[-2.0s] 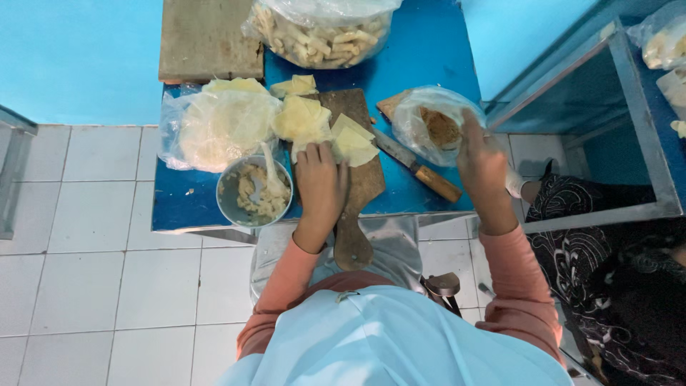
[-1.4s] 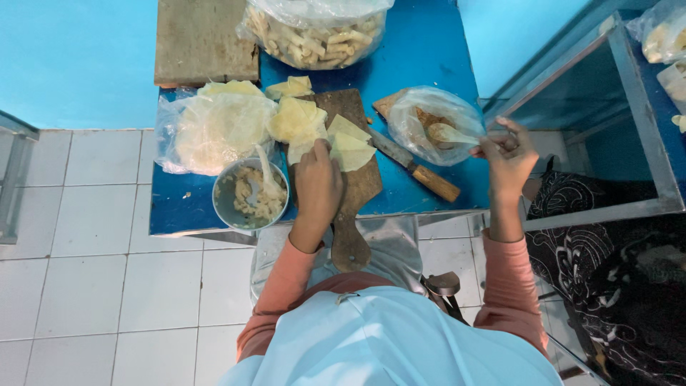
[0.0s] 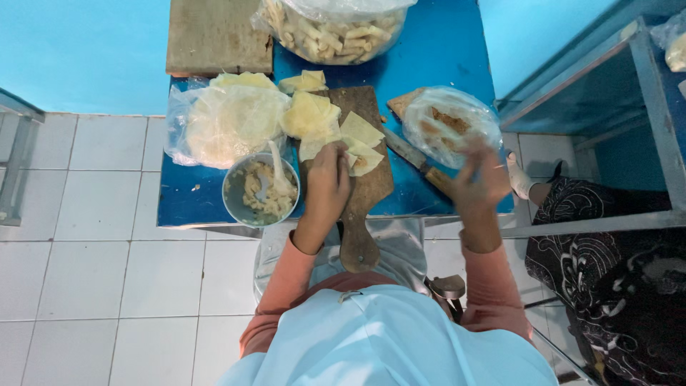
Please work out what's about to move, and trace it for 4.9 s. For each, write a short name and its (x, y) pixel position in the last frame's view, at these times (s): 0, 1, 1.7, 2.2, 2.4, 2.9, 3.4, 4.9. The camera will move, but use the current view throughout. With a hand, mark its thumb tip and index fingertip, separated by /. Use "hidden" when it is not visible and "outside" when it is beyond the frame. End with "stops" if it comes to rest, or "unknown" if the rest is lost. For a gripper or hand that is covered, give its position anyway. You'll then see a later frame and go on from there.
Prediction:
white plastic spoon: (445, 133) (461, 145) stops
left hand: (343, 158)/(344, 149) (350, 167)/(353, 159) (356, 170)/(355, 162) (353, 172)/(356, 162) (353, 174)/(357, 166) (355, 179)/(355, 168) (349, 165)/(351, 163) (369, 162)/(345, 127)
right hand: (473, 148)/(473, 142) (371, 157)/(380, 125) (375, 175)/(361, 146) (370, 171)/(360, 144) (371, 169)/(361, 145) (369, 176)/(361, 146) (371, 161)/(359, 134) (371, 163)/(369, 118)

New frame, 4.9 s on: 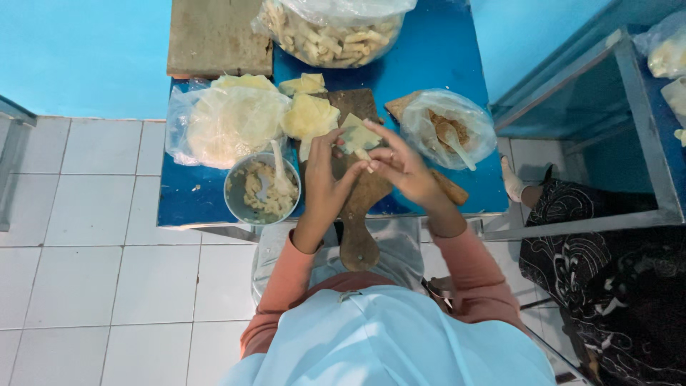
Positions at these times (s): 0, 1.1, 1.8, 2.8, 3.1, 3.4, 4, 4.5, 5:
white plastic spoon: (457, 146) (455, 144) (451, 141) (383, 131) (372, 134) (367, 139) (455, 143) stops
left hand: (367, 164)/(343, 129) (348, 150)/(329, 129) (328, 155)/(324, 145) (341, 155)/(326, 140) (333, 156)/(327, 134) (339, 146)/(334, 141) (339, 138)/(335, 132) (340, 132)/(338, 127) (336, 138)/(335, 123)
right hand: (369, 165)/(366, 120) (461, 162)/(471, 134) (467, 148)/(481, 123) (412, 128)/(417, 107) (399, 146)/(394, 129) (398, 166)/(381, 152) (456, 142)/(468, 119) (374, 135)/(367, 106) (368, 141)/(348, 104)

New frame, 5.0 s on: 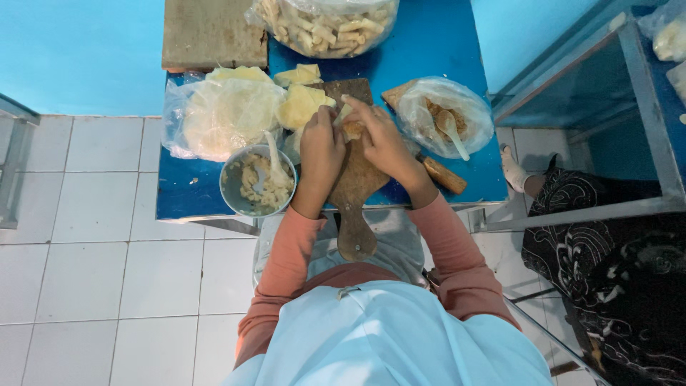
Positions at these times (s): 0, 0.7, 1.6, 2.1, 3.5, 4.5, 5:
left hand: (335, 130)/(333, 115) (341, 127)/(337, 113) (346, 127)/(346, 119) (347, 129)/(348, 115) (346, 137)/(346, 134) (345, 117)/(346, 112) (348, 123)/(349, 119)
right hand: (367, 133)/(345, 95) (372, 125)/(357, 89) (370, 126)/(377, 92) (356, 127)/(357, 94) (364, 133)/(352, 105) (364, 120)/(351, 77) (360, 120)/(350, 77)

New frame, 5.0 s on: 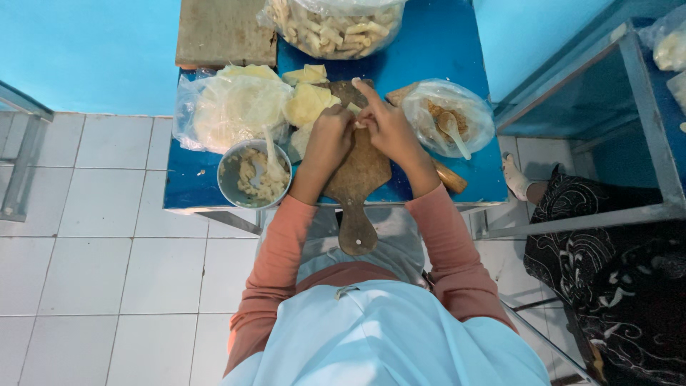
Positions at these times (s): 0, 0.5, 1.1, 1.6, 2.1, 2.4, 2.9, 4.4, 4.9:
pale yellow pastry wrapper: (357, 118) (356, 116) (355, 114) (351, 110) (349, 106) (353, 105) (351, 111) (375, 116) hidden
left hand: (352, 125)/(353, 121) (352, 122)/(352, 119) (350, 118)/(352, 115) (348, 116)/(347, 107) (344, 116)/(343, 88) (346, 120)/(348, 96) (346, 132)/(343, 107) (359, 152)/(350, 144) (472, 242)/(473, 223)
right hand: (364, 123)/(355, 80) (361, 126)/(354, 89) (360, 120)/(351, 81) (361, 117)/(348, 84) (360, 115)/(349, 78) (360, 107)/(362, 66) (357, 119)/(356, 72) (384, 128)/(385, 73) unknown

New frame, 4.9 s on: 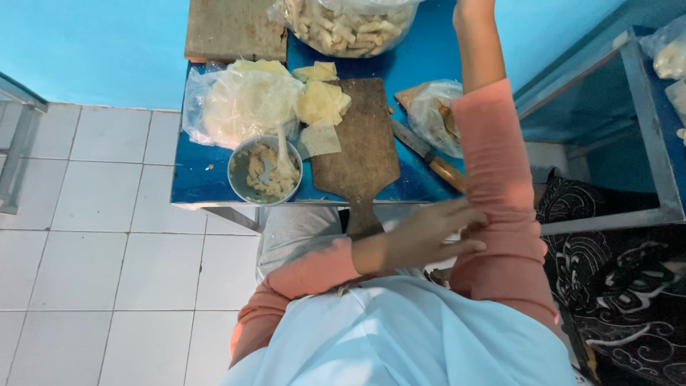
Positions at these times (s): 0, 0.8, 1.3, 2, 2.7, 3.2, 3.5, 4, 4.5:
pale yellow pastry wrapper: (319, 139) (316, 140) (348, 173) (371, 122) (364, 129) (362, 109) stops
pale yellow pastry wrapper: hidden hidden hidden hidden hidden hidden (311, 116) (362, 165) (369, 164)
left hand: (477, 243)/(477, 224) (395, 231)/(388, 225) (355, 197)/(342, 173) (347, 148)/(354, 133) (347, 172)/(349, 156) (367, 187)/(368, 174) (366, 184)/(366, 174) (362, 180)/(357, 172) (354, 183)/(352, 179)

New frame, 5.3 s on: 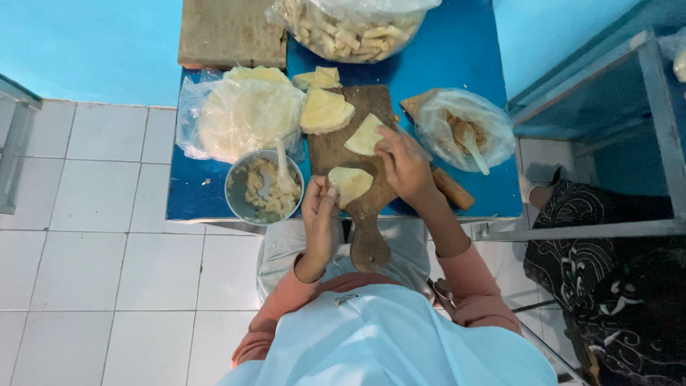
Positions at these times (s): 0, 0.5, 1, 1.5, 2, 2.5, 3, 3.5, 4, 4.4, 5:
pale yellow pastry wrapper: (349, 183) (349, 183) (387, 177) (379, 158) (375, 161) (375, 161) (375, 161) (375, 161) hidden hidden hidden
pale yellow pastry wrapper: hidden hidden hidden hidden hidden (325, 98) (360, 179) (366, 213) (374, 181) (373, 178) (377, 172)
left hand: (333, 189)/(332, 189) (337, 190)/(333, 190) (367, 188)/(351, 190) (367, 164)/(359, 149) (366, 174)/(356, 161) (363, 184)/(353, 171) (335, 167)/(359, 153) (371, 224)/(376, 170) (361, 188)/(360, 147) (359, 194)/(356, 151) (377, 190)/(371, 174)
right hand: (383, 152)/(380, 128) (382, 169)/(384, 142) (395, 181)/(412, 147) (383, 158)/(388, 115) (361, 124)/(348, 95) (338, 96)/(320, 70) (377, 168)/(363, 141) (386, 213)/(376, 177) (383, 174)/(394, 133) (368, 163)/(380, 122) (323, 119)/(306, 79)

